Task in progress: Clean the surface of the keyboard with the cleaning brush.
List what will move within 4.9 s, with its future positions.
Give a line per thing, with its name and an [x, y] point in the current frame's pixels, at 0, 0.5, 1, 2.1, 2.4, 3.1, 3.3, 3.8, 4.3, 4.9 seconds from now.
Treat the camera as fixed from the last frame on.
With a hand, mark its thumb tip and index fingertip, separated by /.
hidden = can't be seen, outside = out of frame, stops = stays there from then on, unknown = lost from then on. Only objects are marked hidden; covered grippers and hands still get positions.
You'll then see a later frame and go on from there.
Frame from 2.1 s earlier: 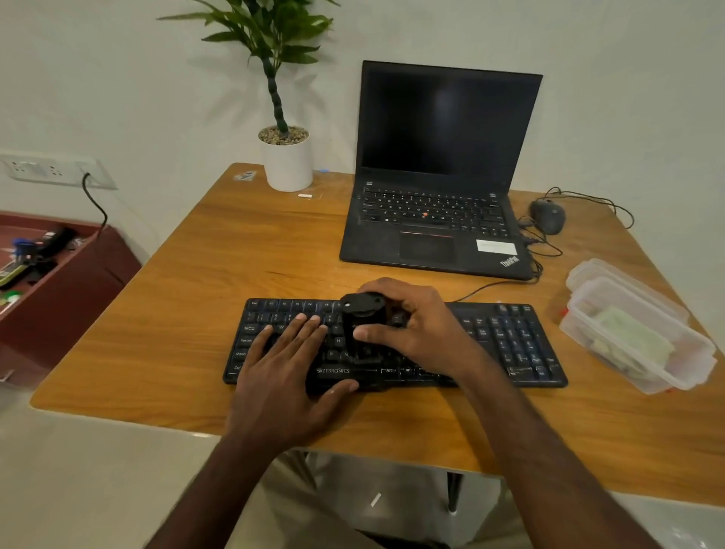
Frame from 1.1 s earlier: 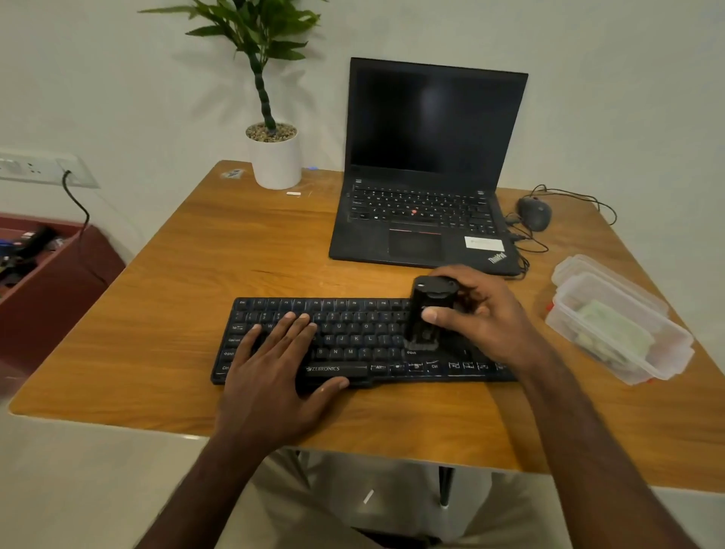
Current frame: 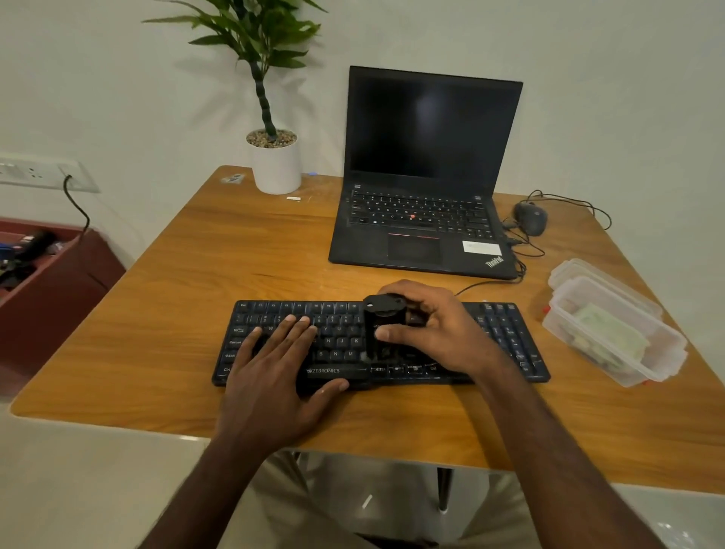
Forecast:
black cleaning brush: [384, 325] [402, 321] [473, 299] [534, 321] [545, 313] [539, 319] [543, 315] [509, 319] [500, 318] [549, 315]
left hand: [344, 376]/[311, 328] [332, 373]/[303, 322] [429, 379]/[394, 325] [462, 371]/[432, 334] [460, 372]/[432, 335] [458, 375]/[433, 336] stops
right hand: [378, 328]/[375, 304] [398, 324]/[396, 298] [468, 296]/[469, 268] [532, 319]/[526, 294] [542, 315]/[538, 290] [537, 318]/[530, 293] [539, 314]/[536, 290] [509, 319]/[505, 292] [499, 321]/[497, 292] [548, 315]/[545, 289]

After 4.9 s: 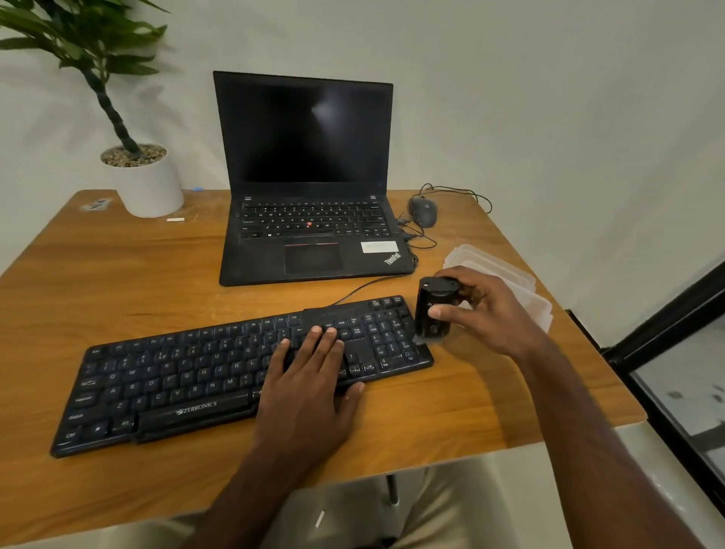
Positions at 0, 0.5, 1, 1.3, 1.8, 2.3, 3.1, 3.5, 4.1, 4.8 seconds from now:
black cleaning brush: [435, 307] [388, 314] [431, 306] [326, 310] [63, 378] [66, 388] [59, 409] [30, 400] [111, 377] [126, 397]
left hand: [360, 382]/[335, 346] [360, 384]/[336, 346] [362, 385]/[338, 348] [293, 398]/[269, 347] [79, 462]/[82, 378] [85, 457]/[81, 380] [93, 450]/[83, 388] [94, 448]/[84, 391] [100, 445]/[78, 371] [106, 438]/[73, 368]
right hand: [434, 307]/[428, 282] [385, 318]/[380, 291] [428, 305]/[423, 281] [321, 314]/[321, 280] [47, 383]/[54, 342] [43, 392]/[48, 361] [46, 419]/[36, 384] [17, 411]/[6, 371] [100, 386]/[97, 352] [125, 408]/[108, 374]

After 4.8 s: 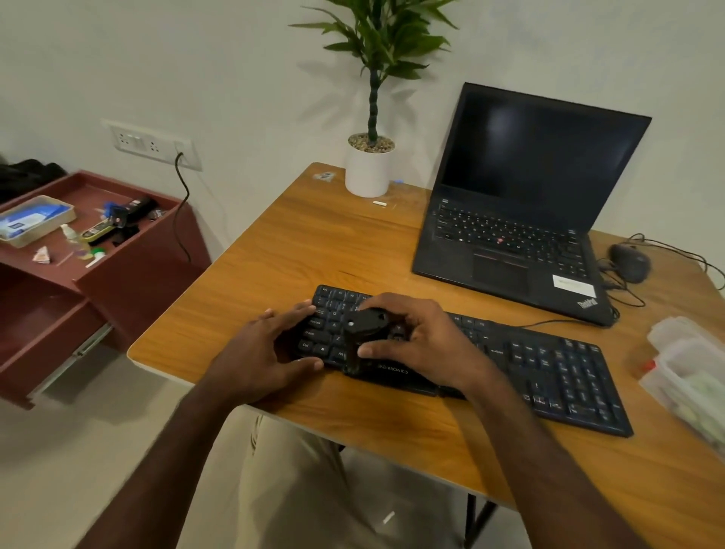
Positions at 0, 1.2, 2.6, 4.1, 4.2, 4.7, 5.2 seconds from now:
black cleaning brush: [364, 338] [463, 355] [539, 370] [517, 367] [561, 373] [558, 380] [553, 376]
left hand: [323, 362]/[313, 299] [437, 387]/[414, 328] [438, 385]/[414, 329] [438, 387]/[415, 330] [440, 389]/[416, 332] [520, 405]/[485, 355] [515, 403]/[483, 354]
right hand: [362, 347]/[356, 315] [460, 356]/[454, 326] [537, 371]/[533, 338] [512, 371]/[514, 335] [555, 376]/[557, 342] [554, 383]/[558, 350] [547, 379]/[549, 347]

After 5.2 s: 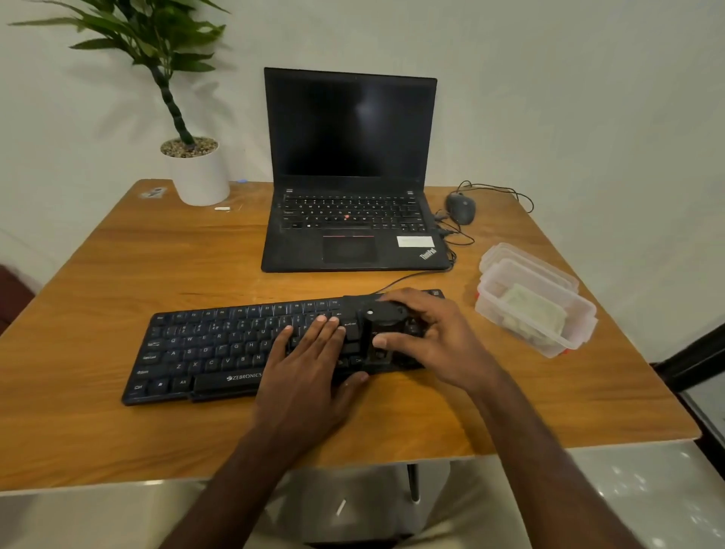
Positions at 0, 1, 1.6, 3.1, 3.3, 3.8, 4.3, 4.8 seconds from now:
black cleaning brush: [383, 333] [478, 311] [470, 322] [464, 268] [454, 269] [450, 267] [450, 261] [436, 294]
left hand: [366, 368]/[338, 331] [399, 365]/[378, 335] stops
right hand: [378, 338]/[374, 308] [475, 313]/[476, 288] [468, 326]/[470, 299] [454, 260]/[474, 253] [440, 260]/[463, 254] [435, 254]/[458, 249] [441, 249]/[463, 246] [425, 275]/[449, 276]

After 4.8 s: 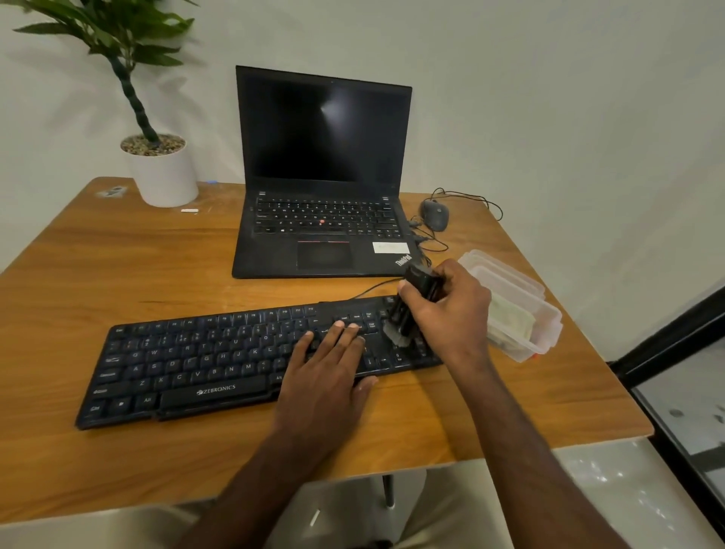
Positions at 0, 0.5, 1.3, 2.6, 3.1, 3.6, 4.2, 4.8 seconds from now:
black cleaning brush: [412, 302] [368, 315] [313, 335] [243, 296] [228, 334] [169, 312] [106, 314] [157, 333]
left hand: [373, 374]/[354, 343] [316, 381]/[281, 352] [269, 390]/[224, 343] [220, 409]/[167, 332] [166, 417]/[115, 340] [165, 420]/[110, 340] [141, 417]/[91, 354] [145, 421]/[108, 340]
right hand: [402, 283]/[425, 284] [350, 293]/[370, 291] [289, 321]/[315, 318] [224, 297]/[231, 274] [206, 343]/[210, 320] [142, 319]/[149, 295] [70, 320]/[79, 289] [128, 339]/[133, 311]

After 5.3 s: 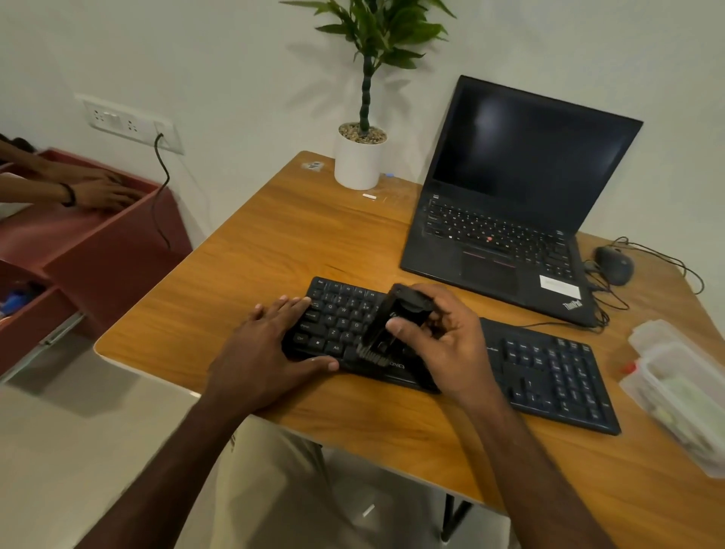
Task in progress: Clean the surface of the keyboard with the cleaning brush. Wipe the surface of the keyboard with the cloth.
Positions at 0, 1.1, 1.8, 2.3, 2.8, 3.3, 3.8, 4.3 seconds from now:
black cleaning brush: [394, 324] [515, 336] [669, 458] [662, 455] [664, 463] stops
pale green cloth: [687, 408] [687, 408] [687, 408] [687, 408] [671, 389] [684, 334] [445, 306] [335, 285]
left hand: [340, 364]/[308, 288] [452, 376]/[422, 296] [624, 456]/[623, 373] [641, 439]/[642, 377] [633, 355]/[620, 343] [589, 329]/[589, 319] [366, 303]/[343, 272] [313, 373]/[314, 275]
right hand: [393, 323]/[398, 299] [524, 314]/[536, 284] [658, 473]/[700, 423] [663, 456]/[698, 425] [698, 406]/[709, 387] [696, 345]/[716, 322] [450, 300]/[450, 286] [355, 281]/[330, 266]

